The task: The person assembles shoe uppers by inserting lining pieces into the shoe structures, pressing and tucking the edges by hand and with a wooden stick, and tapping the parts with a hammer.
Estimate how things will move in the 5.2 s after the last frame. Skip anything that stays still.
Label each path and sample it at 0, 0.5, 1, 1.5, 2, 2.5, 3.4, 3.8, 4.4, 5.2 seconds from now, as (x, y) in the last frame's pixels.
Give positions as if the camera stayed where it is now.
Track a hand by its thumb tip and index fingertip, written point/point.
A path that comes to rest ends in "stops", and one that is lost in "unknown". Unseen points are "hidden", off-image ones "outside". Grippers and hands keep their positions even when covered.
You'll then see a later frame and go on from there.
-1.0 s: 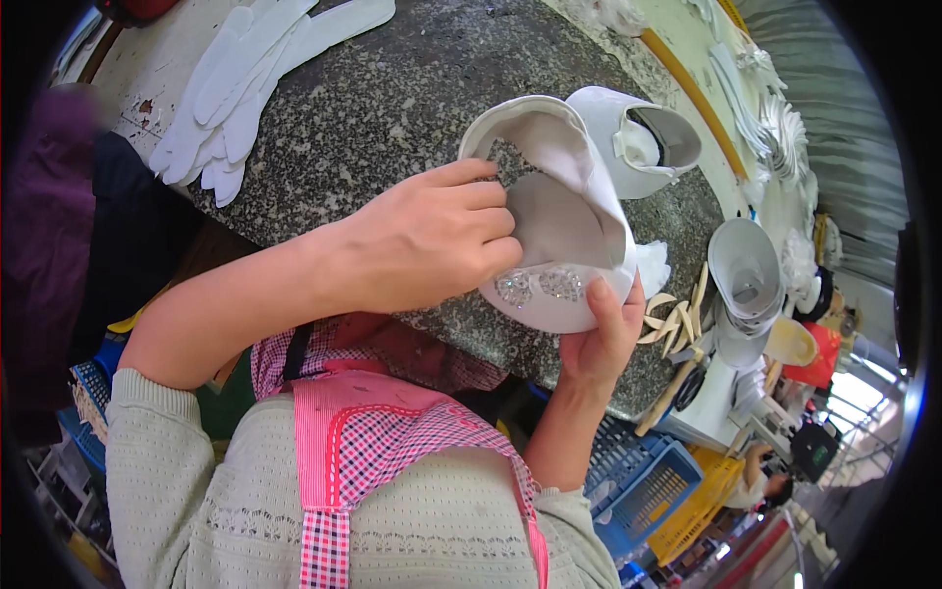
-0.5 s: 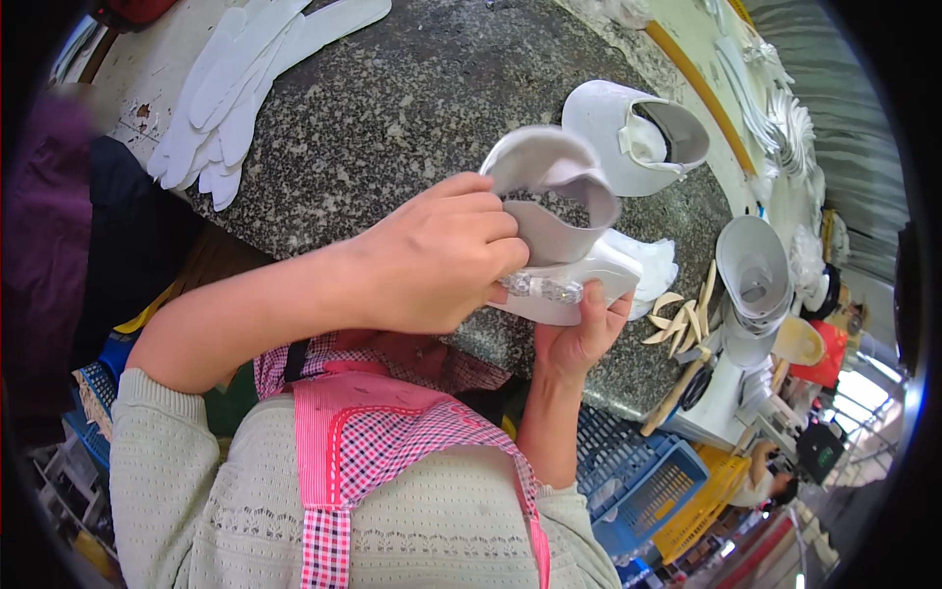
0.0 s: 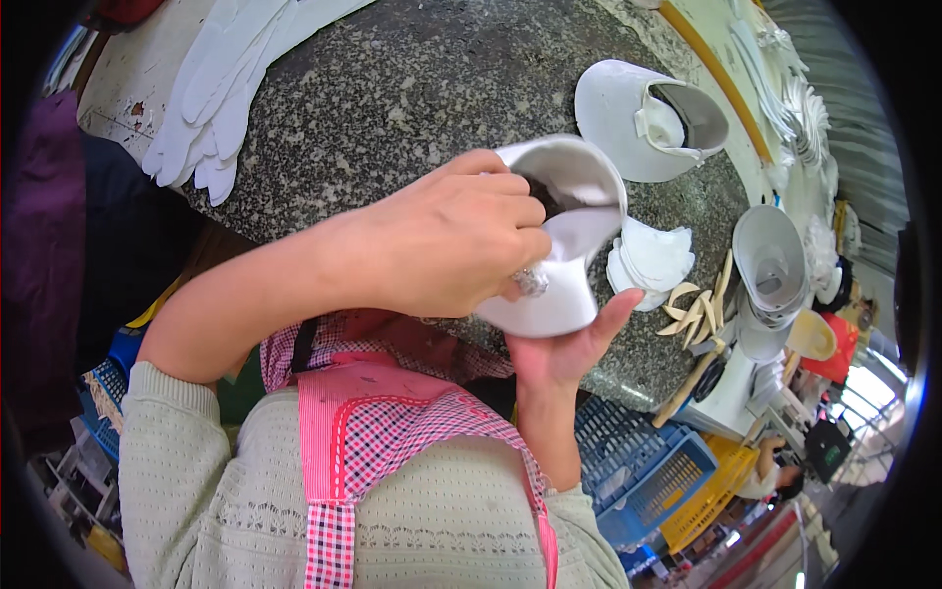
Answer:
white shoe upper with rhinestone bow: (559, 236) (577, 243) (571, 262) (546, 278) (550, 278) (583, 280) (562, 280) (529, 191) (541, 167) (508, 102)
left hand: (501, 286)/(521, 257) (530, 299)/(532, 277) (494, 290)/(515, 282) (612, 213)/(591, 229) (591, 233)/(600, 188) (541, 306)/(542, 283) (492, 380)/(498, 348) (453, 224)/(498, 208) (461, 222)/(506, 196) (503, 248)/(562, 214)
right hand: (623, 291)/(578, 227) (592, 275)/(615, 244) (644, 309)/(632, 230) (623, 310)/(615, 232) (620, 323)/(615, 234) (619, 331)/(630, 264) (562, 406)/(584, 372) (543, 268)/(540, 225) (537, 263)/(541, 210) (530, 219)/(539, 176)

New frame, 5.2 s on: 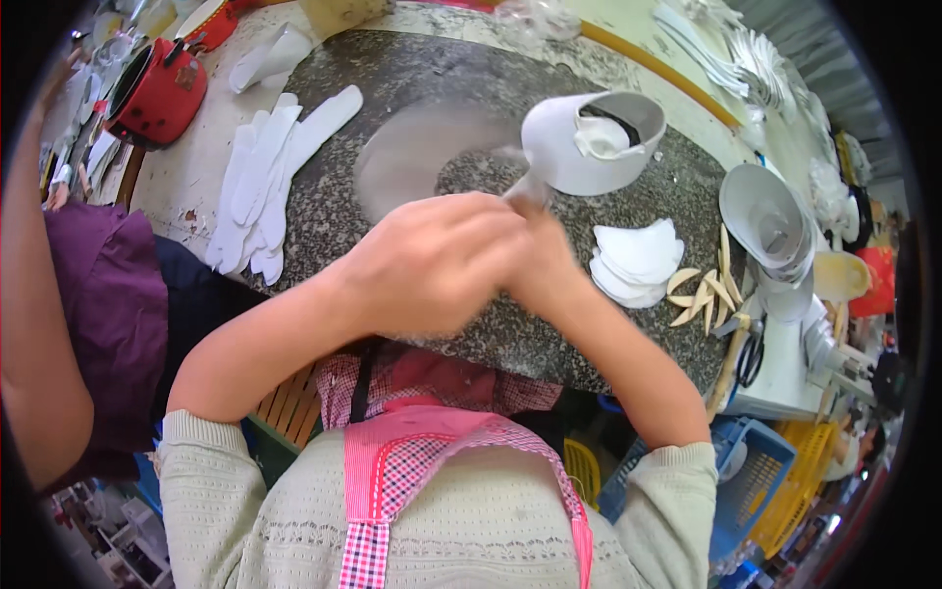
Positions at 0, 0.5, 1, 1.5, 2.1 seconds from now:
white shoe upper with rhinestone bow: (449, 169) (433, 226) (449, 225) (446, 231) (442, 223)
left hand: (465, 270)/(497, 234) (404, 321)/(419, 249) (407, 292)/(448, 267) (447, 329)/(463, 284) (447, 249)/(441, 246)
right hand: (503, 252)/(500, 216) (492, 271)/(480, 236) (508, 228)/(495, 214) (513, 280)/(533, 248) (478, 273)/(507, 218)

